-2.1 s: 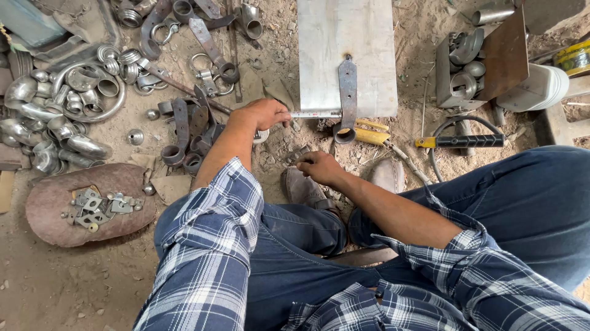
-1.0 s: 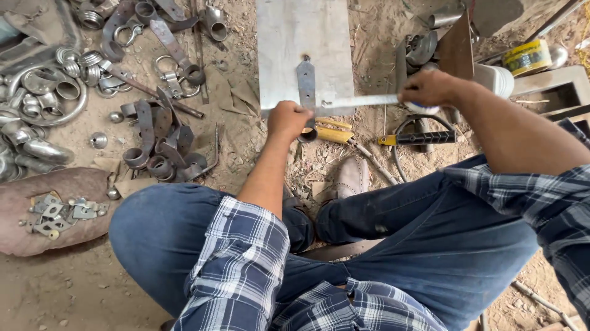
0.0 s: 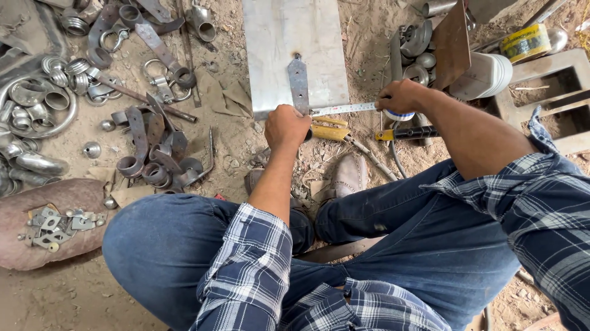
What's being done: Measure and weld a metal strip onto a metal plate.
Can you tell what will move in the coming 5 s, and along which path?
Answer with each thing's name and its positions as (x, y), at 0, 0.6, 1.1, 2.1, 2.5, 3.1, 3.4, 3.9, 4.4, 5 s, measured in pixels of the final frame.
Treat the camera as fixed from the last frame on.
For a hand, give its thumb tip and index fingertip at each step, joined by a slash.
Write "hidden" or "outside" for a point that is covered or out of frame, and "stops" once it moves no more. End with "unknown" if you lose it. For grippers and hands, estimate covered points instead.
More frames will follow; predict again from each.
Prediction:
blue and white tape measure: (399, 113) (408, 110) (461, 83) hidden hidden hidden hidden hidden hidden hidden
yellow and black welding electrode holder: (404, 133) (404, 133) (404, 133) (404, 133) (405, 138) (461, 88) (421, 134) (403, 137) stops
left hand: (309, 119)/(303, 119) (312, 116)/(302, 121) (308, 128)/(295, 136) (302, 141)/(286, 153) (304, 143)/(286, 151) (304, 141)/(284, 148) (305, 144)/(281, 142) (301, 140)/(259, 103) (299, 138)/(251, 102) (300, 138)/(252, 109)
right hand: (375, 106)/(379, 105) (383, 103)/(385, 105) (446, 100)/(439, 90) (427, 165)/(424, 142) (414, 142)/(410, 133) (467, 110)/(457, 89) (401, 154)/(412, 136) (390, 159)/(395, 143) (386, 158)/(392, 143) (385, 157)/(390, 141)

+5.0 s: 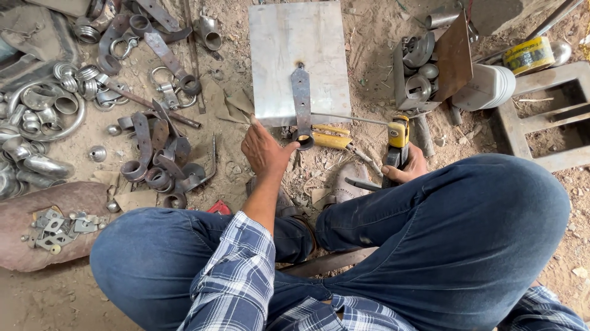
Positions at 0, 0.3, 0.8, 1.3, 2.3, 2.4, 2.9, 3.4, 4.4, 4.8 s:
left hand: (298, 146)/(251, 116) (299, 145)/(250, 115) (299, 143)/(256, 105) stops

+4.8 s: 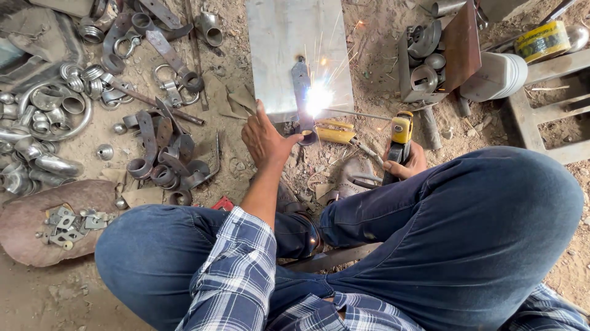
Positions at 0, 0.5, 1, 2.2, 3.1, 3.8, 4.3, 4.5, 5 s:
yellow and black welding electrode holder: (400, 143) (422, 140) (414, 143) (413, 142) (465, 14) (414, 56) (408, 61) stops
left hand: (302, 138)/(257, 101) (302, 138)/(258, 101) (300, 138)/(256, 102) (301, 138)/(257, 101) (304, 135)/(257, 102) (276, 108)/(271, 116) (294, 103)/(238, 98) (297, 108)/(241, 98) (297, 108)/(247, 99)
right hand: (385, 165)/(389, 151) (395, 159)/(403, 146) (393, 160)/(403, 144) (392, 159)/(402, 142) (450, 68)/(476, 27) (404, 93)/(432, 58) (400, 101)/(425, 62) (403, 101)/(430, 61) (400, 101)/(428, 58)

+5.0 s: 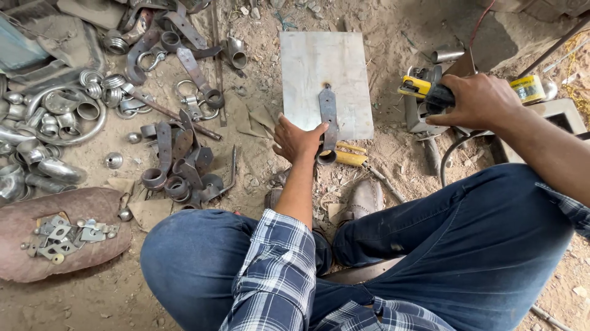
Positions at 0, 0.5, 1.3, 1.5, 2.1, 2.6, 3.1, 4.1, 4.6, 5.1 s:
rectangular steel plate: (325, 85) (326, 85) (327, 85) (327, 85) (332, 84) (340, 79) (342, 71) (314, 98) (296, 132) (295, 132)
dark metal hinge strip with ring end: (328, 123) (328, 123) (330, 124) (330, 124) (336, 123) (362, 110) (375, 103) (393, 71) (344, 72) (337, 68)
yellow and black welding electrode holder: (431, 93) (432, 92) (431, 95) (430, 94) (434, 91) (441, 80) (450, 79) (458, 70) (453, 82) (453, 89)
left hand: (327, 127)/(278, 115) (297, 117)/(284, 118) (259, 100)/(301, 84) (288, 104)/(317, 101) (286, 109)/(298, 101) (312, 83)/(313, 86) (326, 68)/(324, 77) (320, 43)/(301, 50) (287, 74)/(282, 77) (283, 77)/(278, 87)
right hand: (427, 125)/(448, 92) (428, 126)/(449, 92) (425, 126)/(442, 94) (424, 127)/(441, 96) (428, 124)/(444, 94) (431, 112)/(454, 86) (438, 110)/(462, 81) (443, 101)/(468, 74) (441, 112)/(467, 86) (441, 118)/(468, 101)

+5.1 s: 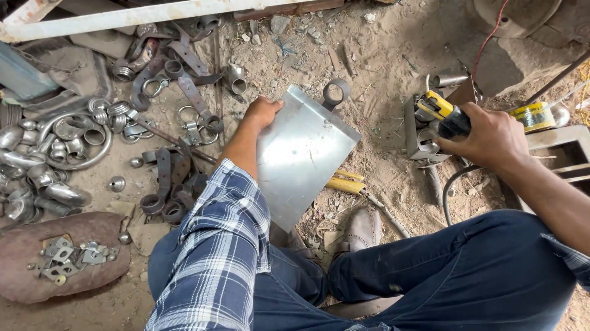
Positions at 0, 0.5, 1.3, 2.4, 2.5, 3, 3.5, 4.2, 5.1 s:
yellow and black welding electrode holder: (448, 116) (408, 144) (384, 161) (393, 154) (392, 154) (381, 148) (382, 145) (386, 140) (386, 134)
left hand: (283, 102)/(279, 111) (287, 102)/(281, 112) (290, 101)/(276, 109) (283, 98)/(263, 100) (291, 102)/(277, 108) (293, 103)/(282, 112) stops
right hand: (438, 144)/(464, 127) (399, 164)/(404, 137) (384, 176)/(388, 156) (396, 188)/(401, 141) (396, 184)/(401, 142) (383, 172)/(394, 148) (382, 169)/(394, 147) (381, 167)/(394, 149) (378, 162)/(393, 144)

